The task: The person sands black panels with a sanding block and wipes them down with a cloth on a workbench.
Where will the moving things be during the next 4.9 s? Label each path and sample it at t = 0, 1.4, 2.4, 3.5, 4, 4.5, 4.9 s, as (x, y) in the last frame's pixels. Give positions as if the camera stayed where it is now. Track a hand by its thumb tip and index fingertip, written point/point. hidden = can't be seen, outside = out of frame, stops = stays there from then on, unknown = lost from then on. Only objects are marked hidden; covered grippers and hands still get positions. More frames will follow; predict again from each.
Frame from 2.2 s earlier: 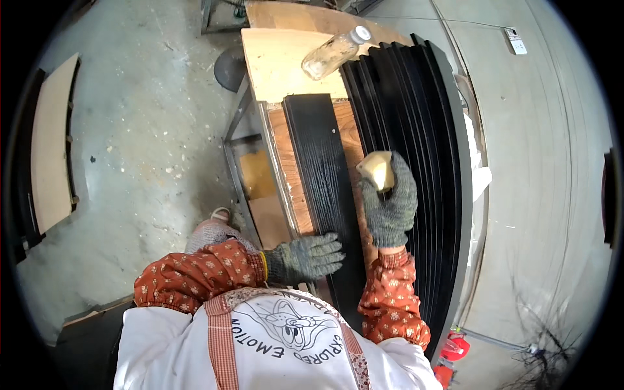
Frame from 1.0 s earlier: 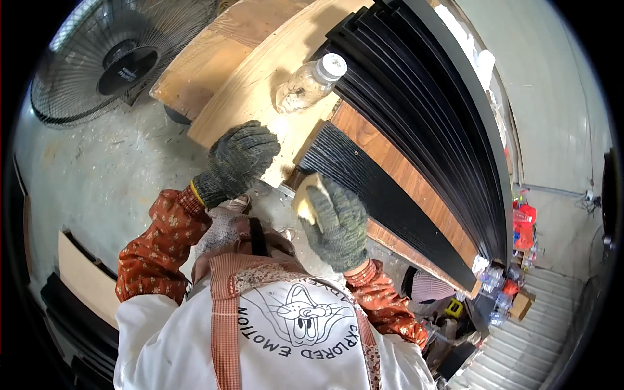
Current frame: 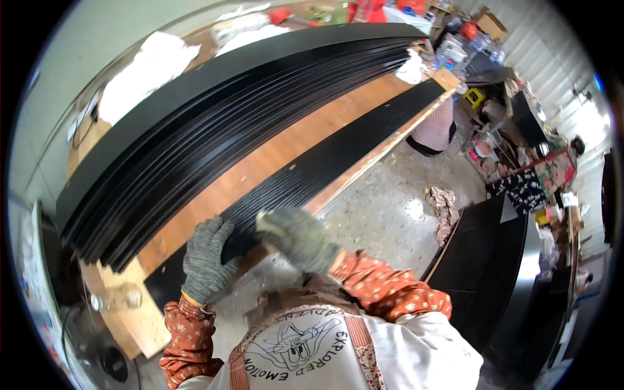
yellow sanding block: (266, 225) (439, 100) (424, 57) stops
white wiping cloth: (411, 67) (411, 67) (412, 64) (393, 107) (348, 157) (251, 235) (269, 226)
left hand: (235, 258)/(227, 229) (404, 132)/(397, 102) (420, 93)/(395, 82) (409, 92)/(404, 88) (354, 112)/(353, 118) (262, 203)/(245, 194) (284, 195)/(267, 180)
right hand: (277, 238)/(267, 218) (440, 103)/(440, 92) (422, 59)/(420, 52) (421, 85)/(417, 80) (417, 84)/(412, 79) (392, 99)/(386, 91) (342, 152)/(308, 139)

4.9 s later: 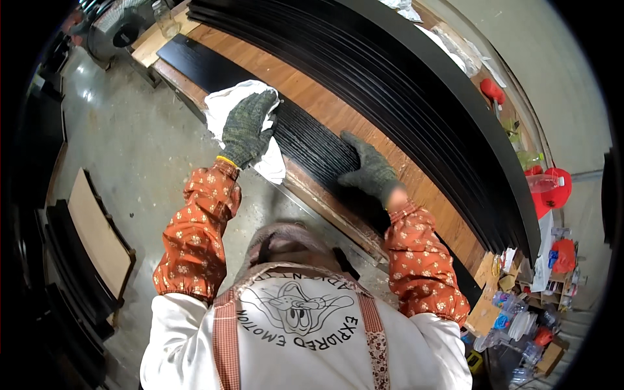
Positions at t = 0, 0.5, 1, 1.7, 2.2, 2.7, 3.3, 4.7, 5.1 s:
white wiping cloth: (242, 122) (321, 162) (260, 96) (188, 64) (151, 79) (156, 89) (219, 26) (177, 26) (198, 46)
clear bottle with white cap: (166, 19) (166, 19) (166, 19) (166, 19) (166, 19) (166, 19) (166, 19) (194, 23) (198, 13)
left hand: (269, 123)/(275, 96) (354, 194)/(358, 177) (278, 118)/(281, 117) (199, 73)/(202, 58) (163, 69)/(161, 57) (146, 66)/(149, 67) (169, 53)/(168, 44) (192, 35)/(203, 21) (197, 23)/(208, 10)
right hand: (338, 178)/(343, 134) (368, 176)/(370, 155) (347, 168)/(348, 150) (371, 165)/(379, 160) (358, 154)/(367, 147) (234, 110)/(241, 72) (221, 54)/(242, 32) (177, 40)/(196, 23) (182, 80)/(180, 63)

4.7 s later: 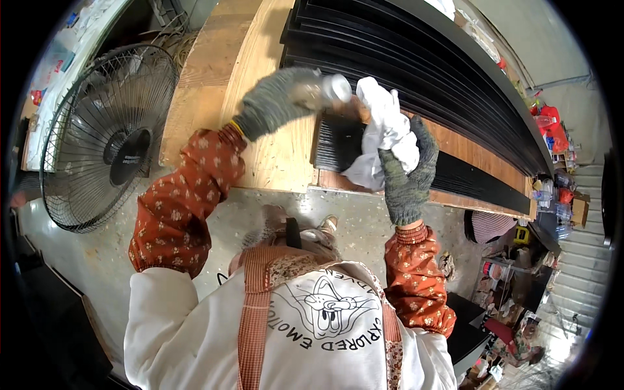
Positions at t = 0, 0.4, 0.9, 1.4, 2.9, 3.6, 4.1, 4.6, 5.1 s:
white wiping cloth: (382, 132) (371, 137) (328, 136) (401, 123) (301, 148) (310, 171) (346, 159) (326, 140) (463, 171)
clear bottle with white cap: (317, 93) (290, 69) (279, 66) (279, 89) stops
narrow black strip: hidden hidden hidden hidden hidden hidden (384, 147) (366, 157) (431, 160)
left hand: (320, 113)/(314, 82) (307, 88)/(289, 56) (296, 94)/(269, 63) (403, 198)/(399, 196) (443, 157)/(454, 158) (453, 178)/(455, 172) (448, 179)/(447, 170) (418, 179)/(417, 171) (425, 169)/(423, 160)
right hand: (377, 150)/(408, 123) (359, 184)/(344, 165) (340, 182)/(320, 170) (400, 156)/(394, 131) (326, 171)/(310, 156) (337, 192)/(310, 189) (353, 157)/(338, 139) (318, 137)/(308, 120) (460, 176)/(470, 158)

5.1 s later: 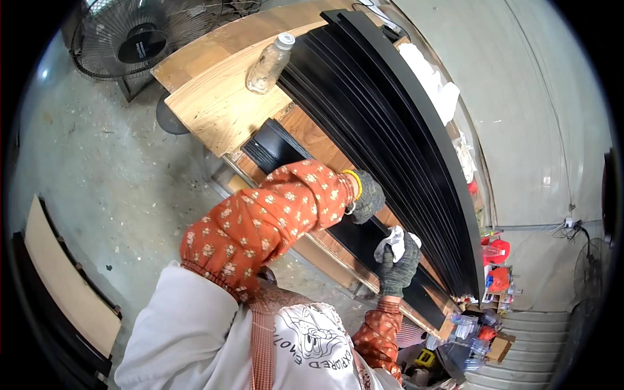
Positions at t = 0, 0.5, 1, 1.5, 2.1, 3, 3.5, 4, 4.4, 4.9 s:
white wiping cloth: (394, 244) (394, 231) (319, 156) (291, 139) (410, 248) (396, 249) (406, 254) (394, 252) (401, 251) (412, 272)
narrow black strip: (366, 216) (342, 201) (354, 209) (350, 207) (371, 234) (383, 244) (391, 249) (386, 263) (378, 258) (404, 286)
left hand: (356, 217)/(359, 211) (271, 158)/(280, 144) (273, 166)/(279, 153) (267, 164)/(276, 149) (257, 154)/(266, 143) (349, 217)/(353, 194) (350, 222)/(353, 202) (325, 200)/(330, 179) (326, 198)/(332, 178) (378, 259)/(383, 240)
right hand: (389, 246)/(406, 234) (374, 233)/(392, 221) (288, 181)/(312, 148) (271, 162)/(288, 136) (394, 246)/(407, 241) (398, 241)/(394, 240) (396, 257)/(398, 253) (382, 257)/(388, 253) (387, 258)/(396, 249) (407, 278)/(413, 268)

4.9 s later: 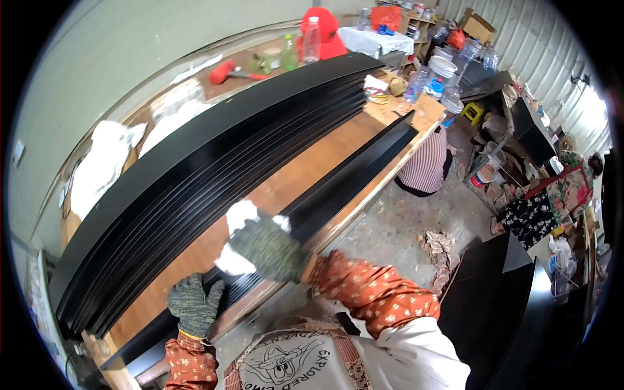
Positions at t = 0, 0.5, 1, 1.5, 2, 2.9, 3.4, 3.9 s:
white wiping cloth: (244, 237) (410, 108) (351, 104) (284, 122) (140, 265) (102, 306) (81, 309) (117, 265)
clear bottle with white cap: (94, 348) (94, 348) (94, 348) (94, 348) (94, 348) (83, 342) (80, 320) (106, 351)
narrow black strip: (288, 226) (295, 225) (265, 246) (234, 273) (298, 247) stops
left hand: (216, 290)/(193, 282) (220, 290)/(197, 278) (214, 297)/(191, 283) (209, 301)/(189, 281) (107, 339)/(87, 339) (93, 321)/(82, 310) (83, 326)/(74, 312) (120, 352)/(108, 346)
right hand: (250, 247)/(238, 235) (406, 122)/(403, 106) (357, 109)/(355, 90) (282, 95)/(260, 101) (144, 260)/(139, 238) (114, 316)/(100, 302) (93, 303)/(82, 306) (125, 266)/(120, 251)

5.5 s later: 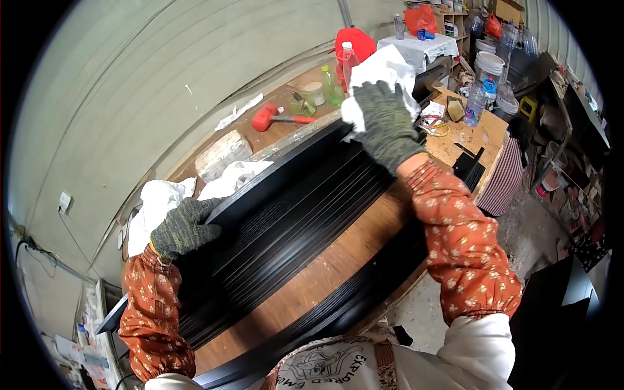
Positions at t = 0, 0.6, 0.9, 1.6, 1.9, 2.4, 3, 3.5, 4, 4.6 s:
white wiping cloth: (380, 83) (361, 112) (412, 88) (349, 278) (367, 272) (463, 151) (389, 249) (322, 306) (261, 355) (360, 302)
narrow black strip: (356, 297) (356, 297) (356, 297) (356, 297) (393, 256) (395, 255) (386, 259) (343, 299) (341, 293) (375, 258)
wide black panel: (263, 185) (268, 178) (285, 172) (252, 188) stops
left hand: (215, 233)/(220, 207) (215, 229)/(220, 199) (225, 244)/(227, 206) (300, 333)/(297, 303) (306, 345)/(298, 323) (301, 340)/(291, 319) (291, 351)/(282, 332) (226, 385)/(213, 377) (228, 379)/(209, 360) (270, 376)/(258, 344)
right hand: (342, 127)/(342, 98) (328, 133)/(322, 108) (394, 105)/(392, 82) (335, 300)/(325, 279) (358, 297)/(355, 273) (466, 168)/(459, 157) (368, 278)/(364, 266) (293, 330)/(299, 323) (240, 373)/(223, 362) (356, 320)/(351, 318)

